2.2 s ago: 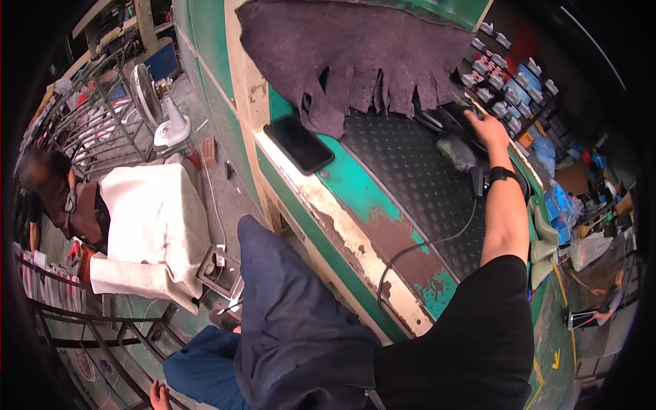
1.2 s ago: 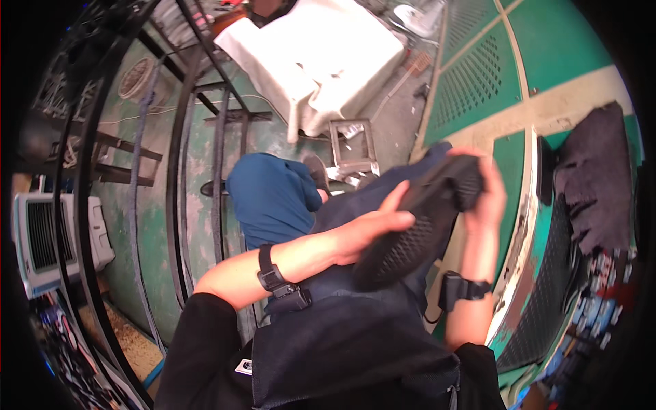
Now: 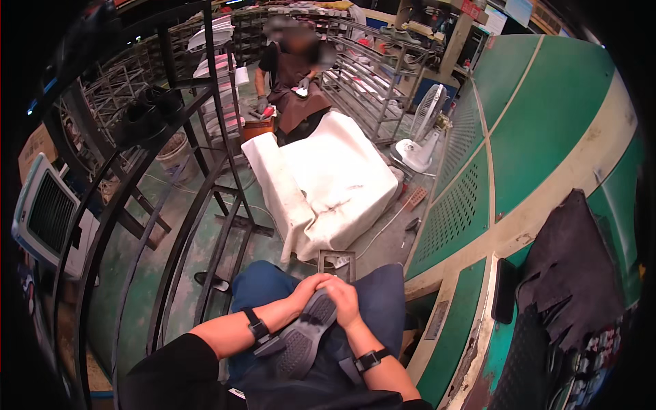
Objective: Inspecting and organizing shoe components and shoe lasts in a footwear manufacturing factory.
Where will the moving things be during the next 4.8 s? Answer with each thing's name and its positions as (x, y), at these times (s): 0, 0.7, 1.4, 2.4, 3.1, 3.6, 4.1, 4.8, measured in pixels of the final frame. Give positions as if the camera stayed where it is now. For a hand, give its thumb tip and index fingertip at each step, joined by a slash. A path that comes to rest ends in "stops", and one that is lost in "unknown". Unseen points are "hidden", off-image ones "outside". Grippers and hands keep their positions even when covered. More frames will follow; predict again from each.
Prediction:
black leather shoe: (305, 333) (314, 333) (200, 264) hidden hidden hidden hidden hidden
black leather shoe: hidden hidden hidden hidden hidden (559, 375) (549, 361) (534, 399)
green shoe last: hidden hidden (339, 165) (239, 204) hidden hidden hidden hidden
left hand: (326, 275)/(336, 281) (303, 321)/(332, 333) (194, 304)/(213, 257) (82, 134)/(63, 156) (137, 46)/(130, 11) (261, 237)/(266, 219) (281, 244)/(287, 238) (351, 300)/(371, 290)
right hand: (329, 287)/(321, 288) (345, 269)/(337, 271) (370, 203)/(348, 199) (196, 257)/(180, 229) (390, 227)/(375, 217) (593, 365)/(594, 365) (559, 341)/(567, 356) (553, 394)/(549, 389)

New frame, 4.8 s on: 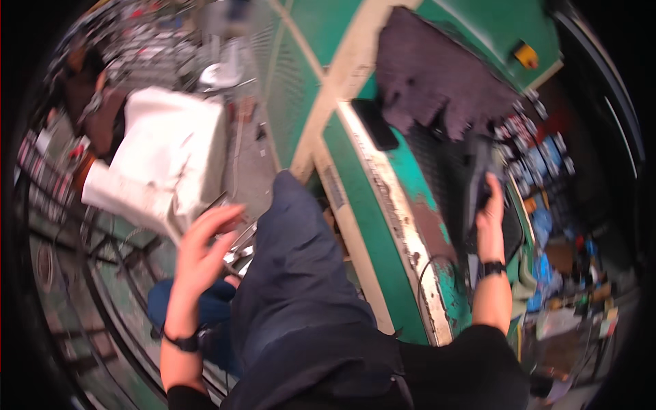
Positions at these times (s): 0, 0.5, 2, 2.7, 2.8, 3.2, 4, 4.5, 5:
black leather shoe: (476, 187) (264, 261) (243, 285) (236, 286) (240, 287) (144, 297) (165, 352) (207, 348) hidden
green shoe last: hidden hidden hidden hidden hidden (229, 234) (138, 178) stops
left hand: (230, 236)/(238, 212) (252, 269)/(250, 247) (210, 231)/(219, 221) (201, 280)/(210, 262) (212, 283)/(220, 266) (167, 365)/(170, 295) (194, 349)/(186, 346) (214, 346)/(208, 349) (210, 345)/(206, 341)
right hand: (491, 174)/(483, 172) (270, 187)/(261, 193) (219, 224)/(213, 237) (221, 204)/(208, 214) (220, 209)/(210, 216) (242, 224)/(223, 240) (173, 333)/(159, 318) (228, 242)/(224, 242) (268, 167)/(254, 166)

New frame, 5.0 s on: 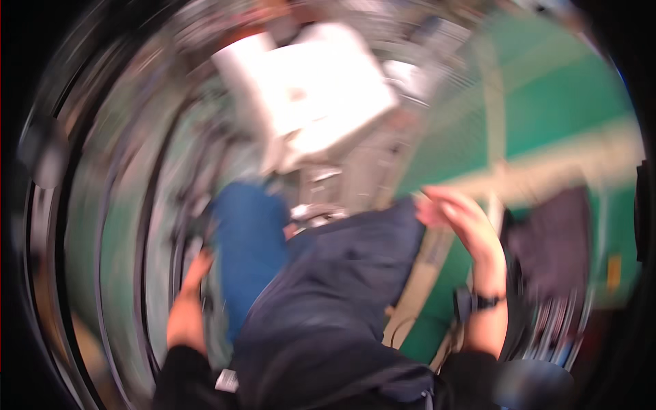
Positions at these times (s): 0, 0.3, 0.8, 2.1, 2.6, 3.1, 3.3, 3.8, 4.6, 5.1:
black leather shoe: hidden (535, 340) (511, 325) (481, 263) (315, 259) (295, 261) (307, 252) (313, 254) (222, 197) (185, 235)
green shoe last: hidden hidden hidden hidden hidden hidden hidden hidden (307, 132) (287, 75)
left hand: (208, 258)/(207, 251) (240, 184)/(245, 178) (179, 195)/(185, 186) (439, 326)/(461, 250) (307, 211)/(311, 212) (289, 183)/(303, 185) (292, 178)/(306, 186) (296, 238)/(323, 250) (200, 249)/(251, 181) (198, 260)/(184, 240)
right hand: (446, 206)/(428, 191) (540, 262)/(534, 254) (529, 341)/(530, 347) (530, 250)/(516, 220) (342, 199)/(333, 197) (320, 199)/(313, 201) (325, 182)/(310, 191) (327, 177)/(312, 183) (375, 179)/(344, 164) (209, 214)/(199, 207)

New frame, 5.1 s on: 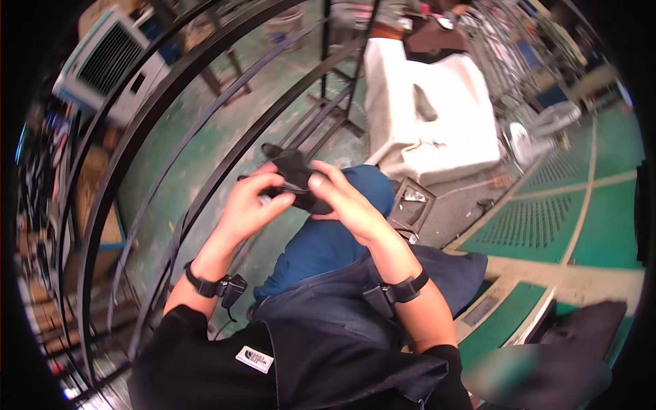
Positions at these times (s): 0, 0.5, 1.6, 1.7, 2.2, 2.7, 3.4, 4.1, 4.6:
black leather shoe: (297, 179) (296, 207) hidden hidden hidden hidden (285, 196) hidden hidden
black leather shoe: (516, 390) (516, 390) (516, 390) (516, 390) (508, 399) outside (404, 270) (369, 255) (380, 245)
left hand: (294, 207)/(290, 183) (306, 211)/(299, 205) (272, 196)/(277, 188) (274, 186)/(275, 180) (312, 144)/(317, 134) (436, 183)/(448, 180) (408, 248)/(416, 266) (419, 209)/(422, 216) (403, 217)/(411, 236)
right hand: (332, 175)/(318, 165) (411, 254)/(408, 239) (533, 393)/(534, 395) (529, 400)/(528, 408) (511, 392)/outside outside (457, 244)/(445, 239) (427, 223)/(419, 216) (444, 211)/(425, 208)

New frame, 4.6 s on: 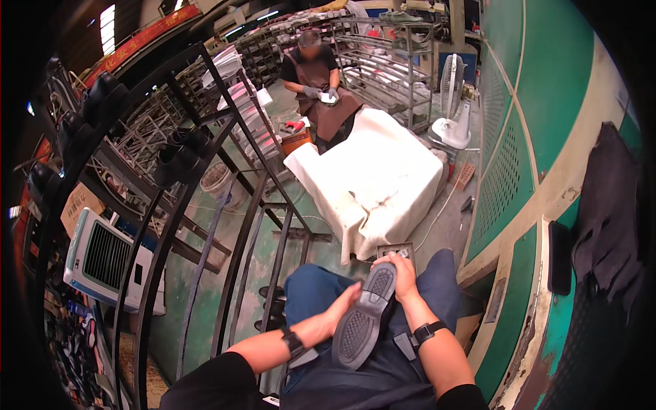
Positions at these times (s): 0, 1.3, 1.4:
black leather shoe: (364, 315) (211, 303) (209, 303)
green shoe last: hidden (334, 169) (319, 178)
left hand: (362, 283)/(381, 291) (218, 336)/(213, 294) (218, 340)/(204, 301)
right hand: (391, 254)/(376, 264) (338, 221)/(321, 231) (304, 239)/(289, 251)

